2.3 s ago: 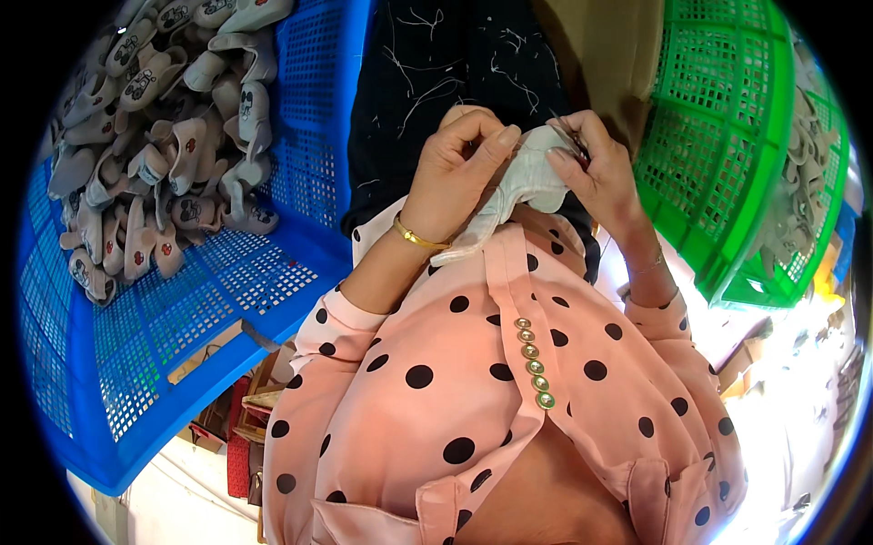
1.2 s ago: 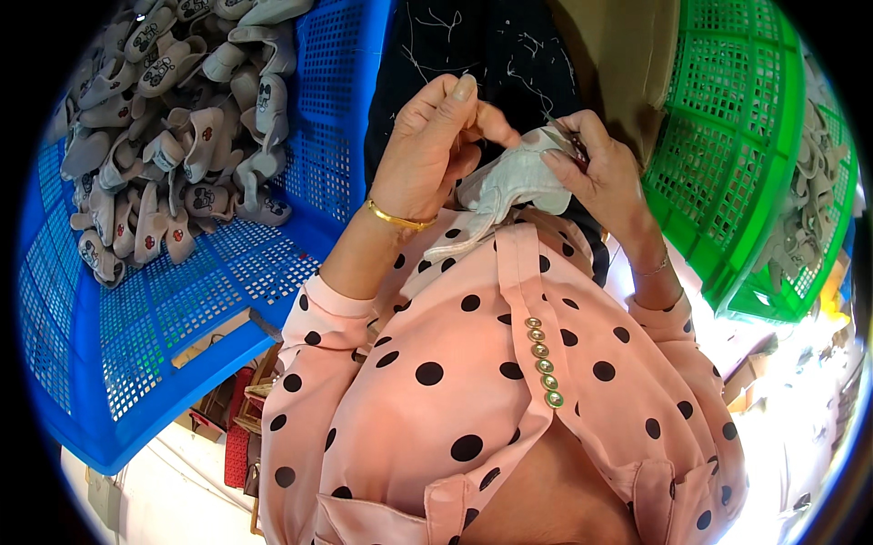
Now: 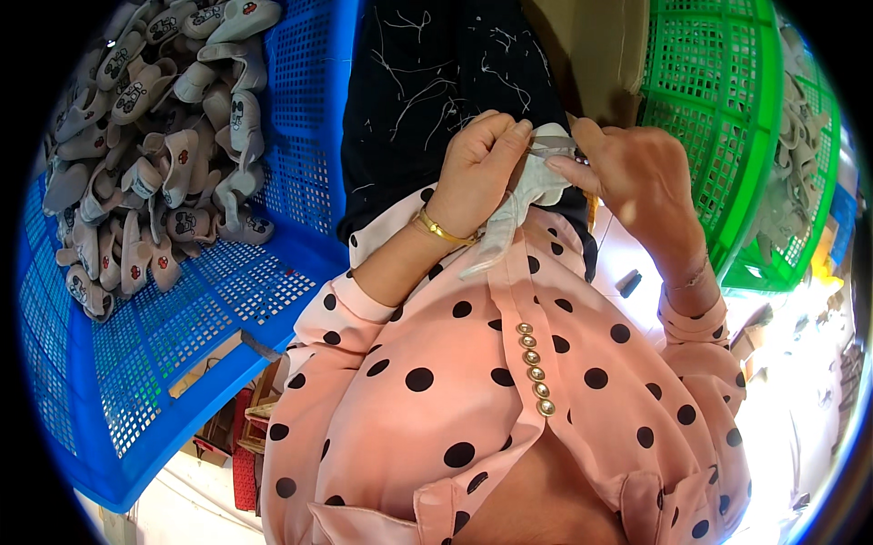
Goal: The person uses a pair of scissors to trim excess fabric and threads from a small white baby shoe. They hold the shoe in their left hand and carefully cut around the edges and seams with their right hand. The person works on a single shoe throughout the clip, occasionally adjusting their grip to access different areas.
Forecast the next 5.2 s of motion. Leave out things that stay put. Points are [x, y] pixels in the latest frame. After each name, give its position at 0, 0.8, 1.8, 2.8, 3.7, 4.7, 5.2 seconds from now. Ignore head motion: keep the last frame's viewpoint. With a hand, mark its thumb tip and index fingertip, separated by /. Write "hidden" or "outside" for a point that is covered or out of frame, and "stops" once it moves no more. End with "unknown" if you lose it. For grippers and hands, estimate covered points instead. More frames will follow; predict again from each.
small white baby shoe: [535, 174] [488, 149] [472, 237] [474, 241] [489, 234] [493, 216] [511, 216]
small thread-snipping scissors: [562, 150] [559, 134] [538, 174] [519, 185] [530, 169] [559, 134] [554, 142]
left hand: [526, 128]/[514, 161] [434, 162]/[428, 112] [471, 180]/[477, 193] [461, 185]/[475, 192] [478, 201]/[470, 177] [490, 161]/[481, 178] [503, 156]/[492, 168]
right hand: [558, 164]/[600, 156] [535, 144]/[553, 115] [508, 194]/[522, 182] [516, 199]/[562, 186] [504, 186]/[518, 191] [532, 145]/[531, 143] [532, 149]/[538, 139]

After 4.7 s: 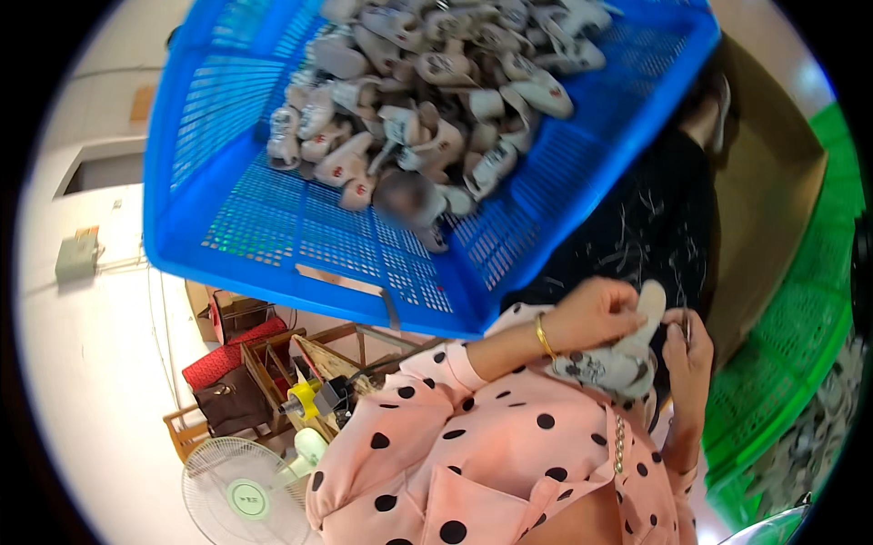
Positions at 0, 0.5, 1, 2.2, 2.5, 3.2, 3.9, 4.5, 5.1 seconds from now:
small white baby shoe: [621, 357] [630, 364] [616, 363] [623, 365] [624, 367] [627, 369] [643, 340] [643, 338] [685, 301]
small thread-snipping scissors: [686, 331] [681, 334] [672, 343] [673, 340] [662, 335] [685, 323] [677, 325] [663, 335] [725, 339]
left hand: [644, 322]/[632, 329] [652, 324]/[641, 327] [626, 312]/[630, 322] [636, 329]/[640, 329] [636, 336]/[641, 333] [640, 338]/[634, 343] [644, 340]/[645, 334] [642, 331]/[637, 335] [664, 344]/[675, 329]
right hand: [668, 329]/[668, 327] [666, 331]/[673, 327] [650, 350]/[681, 351] [653, 350]/[686, 354] [652, 343]/[684, 351] [667, 335]/[684, 339] [654, 328]/[659, 327] [653, 334]/[661, 320] [705, 320]/[711, 311]

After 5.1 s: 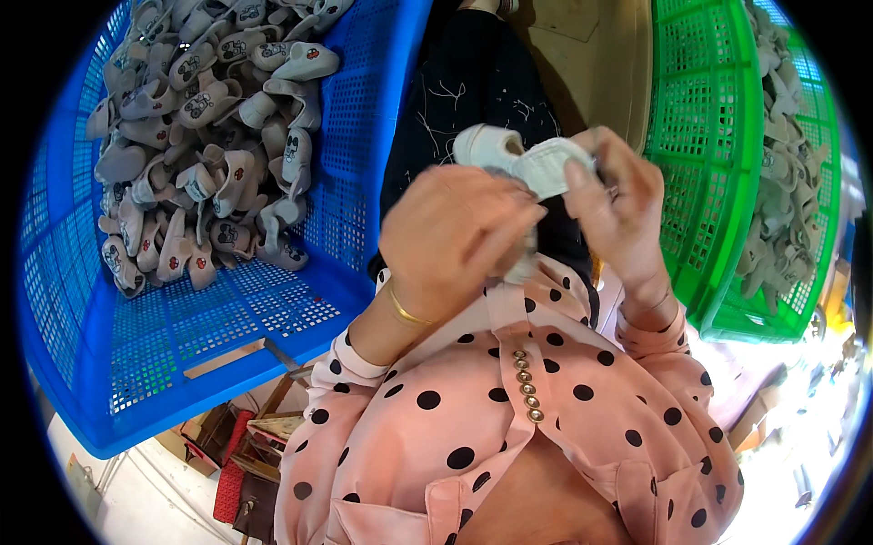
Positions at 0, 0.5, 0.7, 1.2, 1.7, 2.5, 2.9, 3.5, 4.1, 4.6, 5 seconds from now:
small white baby shoe: [518, 163] [519, 248] [516, 246] [525, 231] [515, 225] [505, 237] [503, 244] [506, 253] [510, 245] [505, 243] [504, 241]
small thread-snipping scissors: [600, 177] [552, 173] [550, 173] [541, 192] [552, 160] [531, 195] [538, 187] [549, 176] [536, 170] [526, 177] [546, 212]
left hand: [524, 225]/[521, 202] [493, 211]/[498, 203] [480, 204]/[490, 198] [498, 241]/[488, 225] [485, 199]/[481, 184] [495, 207]/[501, 197] [494, 212]/[502, 202] [498, 232]/[501, 221] [477, 234]/[474, 211] [477, 228]/[479, 219] [471, 218]/[466, 215]
right hand: [559, 170]/[562, 156] [525, 188]/[521, 208] [527, 191]/[527, 208] [524, 192]/[530, 205] [528, 167]/[529, 181] [525, 207]/[563, 204] unknown

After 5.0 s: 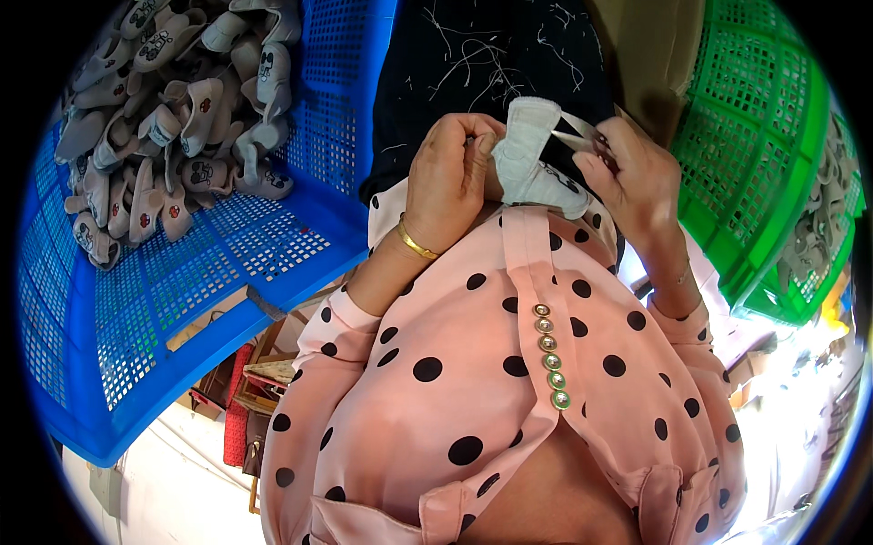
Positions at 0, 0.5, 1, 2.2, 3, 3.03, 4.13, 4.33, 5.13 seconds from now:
small white baby shoe: [532, 170] [542, 168] [538, 169] [524, 163] [508, 135] [505, 133] [520, 135] [538, 135] [543, 134]
small thread-snipping scissors: [589, 142] [609, 156] [562, 157] [554, 126] [581, 95] [586, 99] [589, 108] [586, 109] [585, 145]
left hand: [492, 138]/[484, 134] [513, 166]/[512, 133] [506, 142]/[509, 132] [478, 140]/[471, 112] [495, 114]/[493, 120] [492, 112]/[492, 116] [504, 121]/[486, 97] [539, 137]/[537, 121] [538, 124]/[528, 118]
right hand: [569, 153]/[600, 144] [597, 169]/[616, 168] [556, 175]/[602, 178] [526, 139]/[541, 147] [560, 110]/[574, 87] [559, 116]/[575, 87] [554, 111]/[571, 86] [554, 112]/[569, 86] [576, 159]/[614, 166]

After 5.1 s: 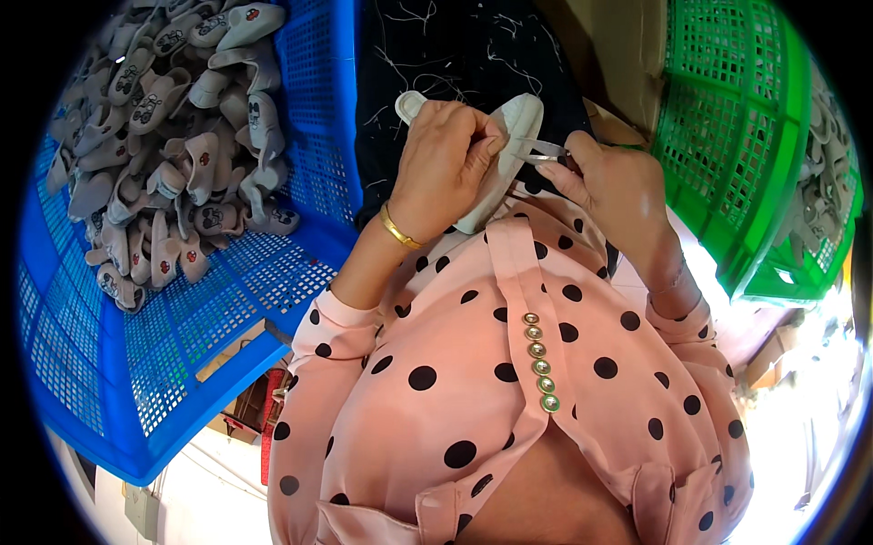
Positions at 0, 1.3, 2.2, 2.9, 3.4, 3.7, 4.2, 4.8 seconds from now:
small white baby shoe: [505, 150] [498, 152] [496, 150] [495, 166] [527, 189] [556, 180] [536, 222] [585, 172]
small thread-snipping scissors: [551, 153] [520, 145] [518, 130] [568, 129] [621, 146] [658, 188] [631, 176] [659, 126]
left hand: [498, 141]/[488, 137] [488, 146]/[475, 139] [478, 142]/[467, 138] [464, 140]/[462, 122] [555, 342]/[545, 329] [443, 261]/[429, 245] [477, 263]/[489, 257] [543, 162]/[552, 153]
right hand: [543, 168]/[585, 168] [522, 161]/[566, 149] [524, 140]/[559, 126] [540, 137]/[548, 110] [577, 166]/[580, 122] [613, 190]/[641, 122] [593, 205]/[579, 137] [617, 153]/[597, 104]

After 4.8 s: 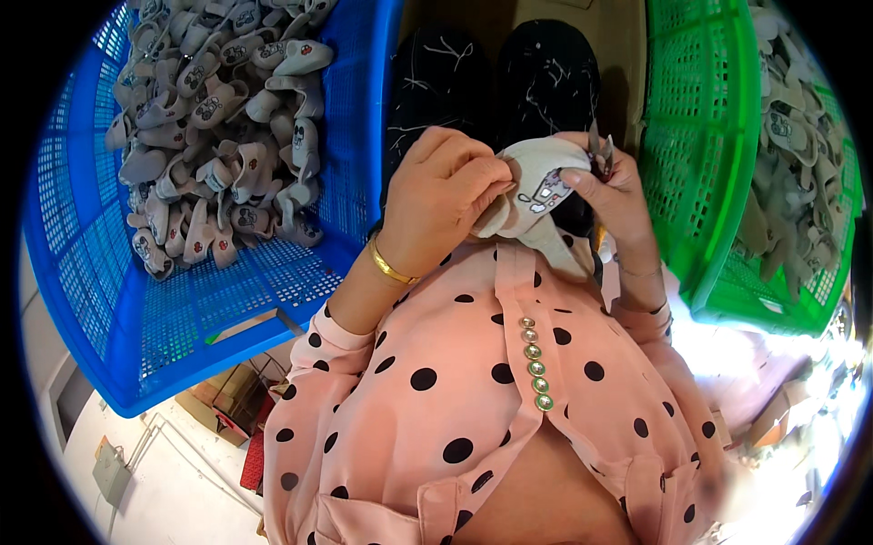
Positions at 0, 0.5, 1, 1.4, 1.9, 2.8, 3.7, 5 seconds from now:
small white baby shoe: [535, 191] [558, 138] [504, 182] [495, 190] [498, 189] [495, 186] [492, 191] [463, 227]
small thread-snipping scissors: [600, 153] [666, 136] [563, 153] [540, 160] [497, 172] [494, 169] [504, 179] [491, 209]
left hand: [499, 182]/[502, 173] [417, 72]/[413, 51] [470, 176]/[476, 162] [469, 178]/[468, 169] [467, 171]/[463, 166] [467, 171]/[466, 164] [457, 200]/[458, 171] [438, 203]/[461, 201]
right hand: [562, 176]/[551, 141] [623, 140]/[608, 104] [534, 166]/[531, 138] [520, 170]/[553, 169] [495, 186]/[539, 186] [494, 180]/[535, 183] [505, 190]/[502, 171] [486, 225]/[524, 214]

